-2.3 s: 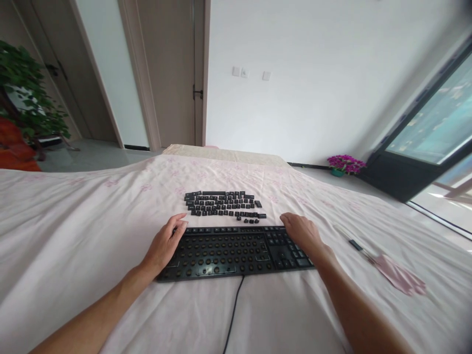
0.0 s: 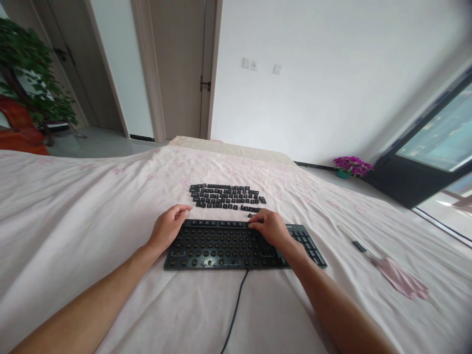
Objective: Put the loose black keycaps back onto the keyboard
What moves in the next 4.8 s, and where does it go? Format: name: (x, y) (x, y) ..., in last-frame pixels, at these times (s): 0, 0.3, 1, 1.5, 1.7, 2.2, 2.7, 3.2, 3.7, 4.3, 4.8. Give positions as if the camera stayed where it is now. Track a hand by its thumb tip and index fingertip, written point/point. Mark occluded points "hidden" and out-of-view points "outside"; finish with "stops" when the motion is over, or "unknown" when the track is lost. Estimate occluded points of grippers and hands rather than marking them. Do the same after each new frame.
small black keycap: (250, 215) (250, 215) (250, 215) (250, 215) (248, 215) (247, 214) (246, 215) (253, 213) (256, 225) stops
right hand: (252, 223)/(250, 223) (253, 225)/(250, 231) (257, 231)/(250, 230) (252, 214)/(250, 215) (250, 214)/(249, 215) (251, 213)/(248, 215) (250, 215)/(248, 215) (256, 214)/(252, 212) (258, 224)/(254, 224) (259, 223)/(255, 226) (258, 224)/(253, 229)

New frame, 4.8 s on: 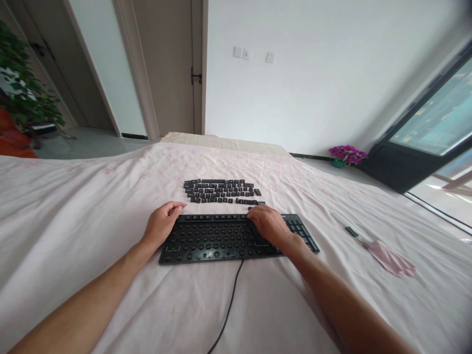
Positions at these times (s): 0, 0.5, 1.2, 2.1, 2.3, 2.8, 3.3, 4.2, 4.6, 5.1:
right hand: (252, 216)/(248, 221) (256, 218)/(246, 221) (255, 216)/(248, 219) (255, 215)/(248, 216) (254, 215)/(248, 217) (255, 216)/(248, 218) (254, 215)/(248, 217) (259, 219)/(246, 222) (256, 206)/(252, 208) (252, 206)/(250, 207)

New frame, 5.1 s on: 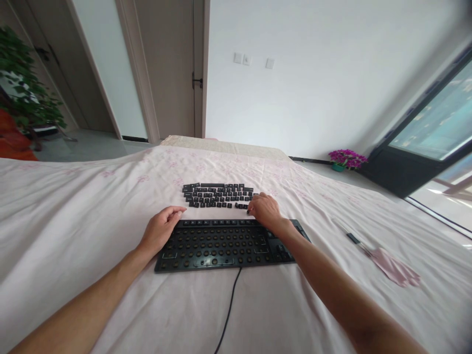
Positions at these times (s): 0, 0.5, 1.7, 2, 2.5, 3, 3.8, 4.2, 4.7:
small black keycap: (249, 212) (255, 219) (254, 221) (254, 223) hidden hidden hidden hidden hidden
small black keycap: hidden (255, 212) (255, 212) (255, 212) (255, 212) (255, 211) (261, 220) stops
right hand: (251, 211)/(249, 212) (257, 221)/(255, 219) (257, 221)/(255, 226) (260, 231)/(252, 228) (264, 211)/(259, 212) (257, 211)/(256, 212) (262, 222)/(260, 221) (262, 221)/(262, 220) (263, 221)/(263, 229)

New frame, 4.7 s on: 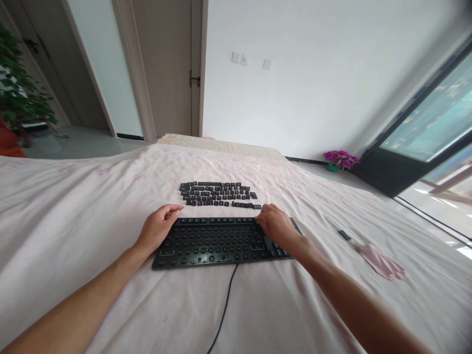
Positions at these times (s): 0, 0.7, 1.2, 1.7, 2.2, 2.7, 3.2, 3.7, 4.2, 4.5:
black wired keyboard: (232, 241) (232, 241) (232, 241) (232, 241) (232, 241) (234, 242) (232, 229) stops
left hand: (180, 212)/(182, 210) (180, 212)/(182, 210) (180, 212)/(183, 209) (180, 212)/(183, 210) (181, 212)/(183, 209) (168, 211)/(170, 199) (169, 200)/(170, 189) (161, 199)/(165, 189) (153, 198)/(158, 189) (158, 199)/(155, 190)
right hand: (260, 219)/(259, 227) (258, 217)/(256, 223) (259, 218)/(256, 220) (260, 220)/(256, 224) (264, 231)/(254, 225) (293, 219)/(290, 214) (286, 213)/(286, 207) (288, 215)/(288, 206) (284, 208)/(282, 201) (214, 197)/(211, 200)

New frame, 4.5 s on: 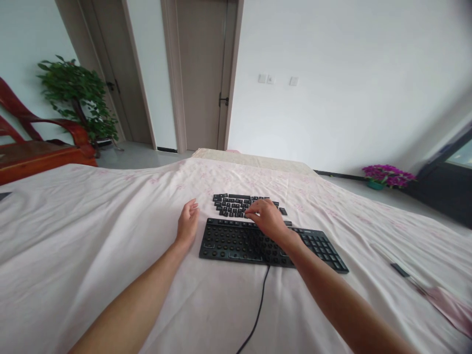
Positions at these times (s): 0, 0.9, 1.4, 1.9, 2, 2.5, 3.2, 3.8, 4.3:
small black keycap: (222, 213) (222, 213) (220, 213) (221, 212) (220, 212) (219, 210) (211, 221) stops
left hand: (199, 209)/(196, 200) (200, 212)/(204, 205) (199, 212)/(204, 206) (199, 213)/(204, 206) (199, 212)/(204, 206) (199, 213)/(204, 206) (199, 214)/(204, 207) (198, 213)/(201, 205) (200, 206)/(203, 202)
right hand: (249, 211)/(245, 214) (220, 211)/(221, 211) (222, 210)/(221, 212) (223, 209)/(222, 210) (223, 210)/(222, 210) (222, 210)/(221, 211) (213, 222)/(212, 221) (210, 224)/(210, 227) (211, 223)/(210, 227)

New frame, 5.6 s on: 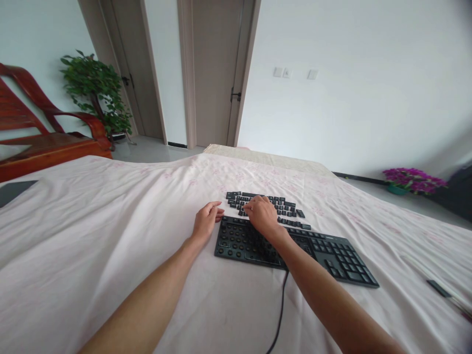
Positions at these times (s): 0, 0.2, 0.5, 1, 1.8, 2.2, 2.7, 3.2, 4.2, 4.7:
small black keycap: (241, 212) (241, 213) (241, 212) (236, 212) (230, 223) (230, 223) (230, 223) (230, 222) hidden hidden
right hand: (248, 207)/(245, 210) (245, 207)/(245, 211) (244, 209)/(243, 212) (237, 212)/(236, 210) (231, 226)/(231, 224) (231, 225)/(233, 229) (232, 225)/(232, 224) (233, 227)/(233, 231) (250, 209)/(250, 215) (247, 212)/(246, 213)

